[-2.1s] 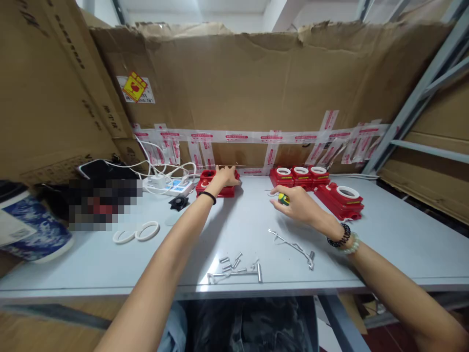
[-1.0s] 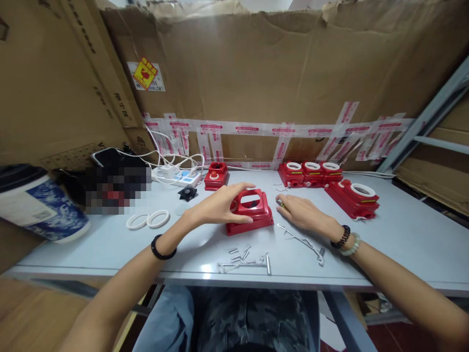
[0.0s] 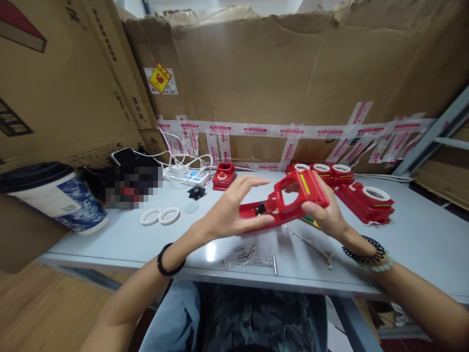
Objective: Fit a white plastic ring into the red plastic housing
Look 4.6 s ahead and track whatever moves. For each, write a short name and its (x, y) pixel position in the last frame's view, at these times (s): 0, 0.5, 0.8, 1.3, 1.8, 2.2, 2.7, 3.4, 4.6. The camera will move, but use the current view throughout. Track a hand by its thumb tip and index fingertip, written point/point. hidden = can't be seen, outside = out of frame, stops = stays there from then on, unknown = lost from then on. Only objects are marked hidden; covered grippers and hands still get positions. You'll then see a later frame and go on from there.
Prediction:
red plastic housing with yellow label: (299, 196) (298, 204) (298, 199) (292, 200) (292, 203) (293, 207) stops
white plastic ring: (169, 215) (171, 211) (185, 203) (280, 197) (278, 198) (280, 200) (281, 204) (276, 202) (276, 204)
left hand: (273, 221)/(272, 186) (184, 216)/(179, 208) (194, 206)/(196, 193) (282, 213)/(287, 180) (283, 218)/(285, 183) (285, 222)/(288, 186) (286, 236)/(293, 193) (278, 218)/(281, 186) (280, 223)/(282, 189)
right hand: (296, 203)/(291, 181) (296, 199)/(295, 195) (296, 196)/(295, 178) (281, 211)/(289, 182) (280, 217)/(290, 185) (284, 214)/(290, 188) (288, 215)/(287, 189) (291, 213)/(286, 193) (280, 227)/(288, 190)

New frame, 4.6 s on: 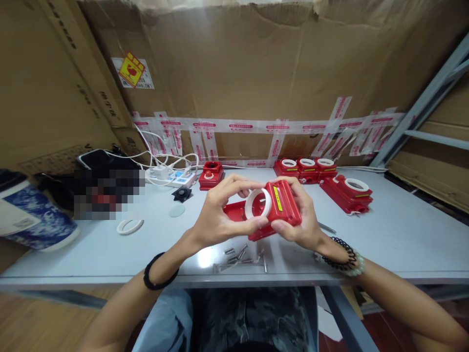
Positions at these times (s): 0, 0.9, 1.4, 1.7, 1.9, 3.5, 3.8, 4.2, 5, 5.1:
red plastic housing with yellow label: (278, 207) (278, 210) (279, 210) (279, 211) (279, 212) (280, 220) (283, 227) (277, 225) (283, 230) (283, 229)
white plastic ring: (258, 204) (258, 206) (260, 205) (260, 206) (260, 207) (263, 211) (264, 209) (262, 208) (264, 212) (265, 212)
left hand: (267, 222)/(267, 187) (260, 232)/(278, 190) (263, 222)/(268, 187) (263, 226)/(270, 190) (260, 229)/(271, 193) (263, 232)/(280, 197) (261, 228)/(278, 198) (268, 228)/(272, 191) (265, 229)/(276, 196) (266, 230)/(276, 196)
right hand: (267, 225)/(274, 187) (270, 217)/(272, 186) (272, 220)/(273, 188) (272, 220)/(272, 188) (272, 222)/(273, 189) (276, 208)/(271, 197) (278, 186)/(271, 208) (276, 191)/(270, 203) (280, 182)/(270, 206) (281, 186)/(273, 207)

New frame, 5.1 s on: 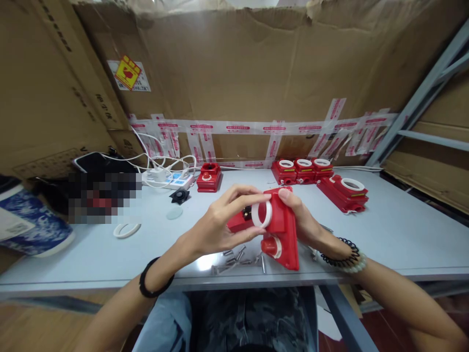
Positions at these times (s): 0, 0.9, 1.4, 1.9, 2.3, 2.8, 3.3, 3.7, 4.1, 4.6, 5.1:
red plastic housing with yellow label: (279, 230) (269, 213) (269, 205) (272, 202) (270, 203) (270, 202) (271, 198) (272, 198) (272, 197) (273, 199) (275, 209)
white plastic ring: (262, 213) (253, 206) (247, 200) (254, 200) (254, 199) (254, 200) (253, 198) (253, 198) (253, 198) (254, 198) (258, 201)
left hand: (263, 230)/(272, 197) (259, 209)/(254, 197) (248, 192)/(248, 194) (259, 211)/(255, 184) (259, 210)/(256, 185) (259, 210)/(257, 184) (257, 208)/(256, 184) (259, 208)/(256, 184) (258, 211)/(256, 183) (260, 212)/(258, 182) (260, 224)/(267, 184)
right hand: (277, 187)/(269, 207) (260, 228)/(263, 211) (258, 226)/(272, 180) (263, 210)/(267, 185) (261, 209)/(267, 186) (260, 211)/(267, 186) (256, 219)/(269, 183) (257, 220)/(270, 184) (256, 219)/(270, 184) (256, 219)/(270, 184) (271, 201)/(268, 192)

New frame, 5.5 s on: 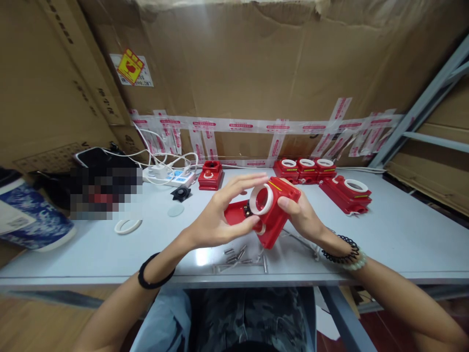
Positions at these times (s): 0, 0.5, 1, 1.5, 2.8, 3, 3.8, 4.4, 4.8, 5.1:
red plastic housing with yellow label: (277, 210) (275, 208) (275, 202) (277, 201) (275, 213) (274, 216) (276, 220) (276, 223) (274, 218) (275, 213)
white plastic ring: (261, 198) (258, 199) (258, 198) (258, 199) (258, 203) (258, 207) (261, 207) (263, 208) (260, 208) (261, 202)
left hand: (262, 221)/(270, 180) (265, 216)/(265, 179) (263, 212)/(259, 183) (263, 214)/(261, 183) (266, 227)/(269, 183) (258, 223)/(273, 195) (259, 224)/(271, 198) (254, 220)/(278, 211) (259, 223)/(275, 202) (263, 226)/(269, 181)
right hand: (274, 199)/(270, 192) (270, 201)/(269, 193) (263, 217)/(273, 185) (264, 217)/(274, 184) (272, 200)/(268, 194) (271, 205)/(269, 196) (272, 199)/(267, 200) (273, 194)/(265, 203) (269, 202)/(268, 199) (272, 204)/(271, 193)

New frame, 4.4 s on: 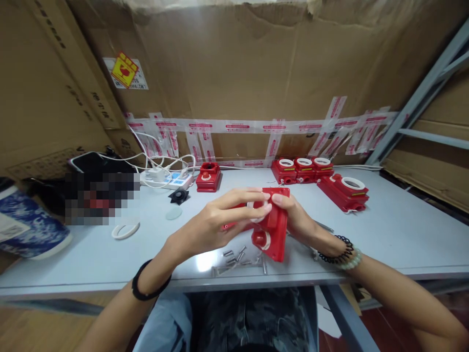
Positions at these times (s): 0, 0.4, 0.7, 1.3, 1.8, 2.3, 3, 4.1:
red plastic housing with yellow label: (273, 224) (270, 219) (271, 214) (273, 207) (263, 216) (253, 224) (278, 211) (277, 202)
white plastic ring: (259, 209) (256, 209) (257, 203) (255, 208) (247, 209) (240, 220) (258, 206) (257, 201)
left hand: (251, 221)/(274, 211) (256, 224)/(271, 203) (260, 227)/(264, 182) (255, 223)/(260, 192) (255, 196)/(247, 212) (249, 196)/(243, 226) (255, 225)/(260, 191) (255, 220)/(263, 185)
right hand: (269, 194)/(261, 204) (265, 203)/(265, 199) (268, 205)/(267, 194) (262, 224)/(270, 187) (256, 231)/(261, 208) (252, 241)/(248, 245) (256, 237)/(281, 184) (258, 224)/(275, 179)

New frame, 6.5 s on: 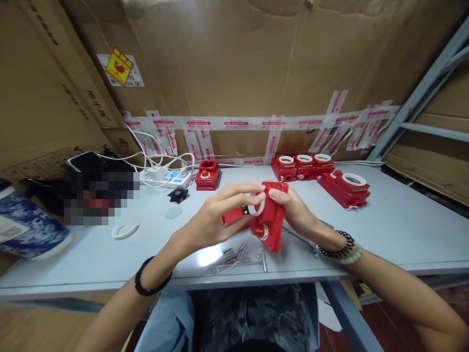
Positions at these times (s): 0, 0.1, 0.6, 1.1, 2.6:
red plastic housing with yellow label: (271, 215) (272, 215) (275, 215) (270, 215) (282, 223)
left hand: (254, 216)/(265, 201) (256, 220)/(266, 198) (253, 215)/(272, 207) (258, 222)/(264, 194) (257, 221)/(274, 205)
right hand: (266, 190)/(264, 197) (266, 189)/(264, 197) (269, 184)/(262, 197) (265, 190)/(262, 194) (269, 180)/(262, 200)

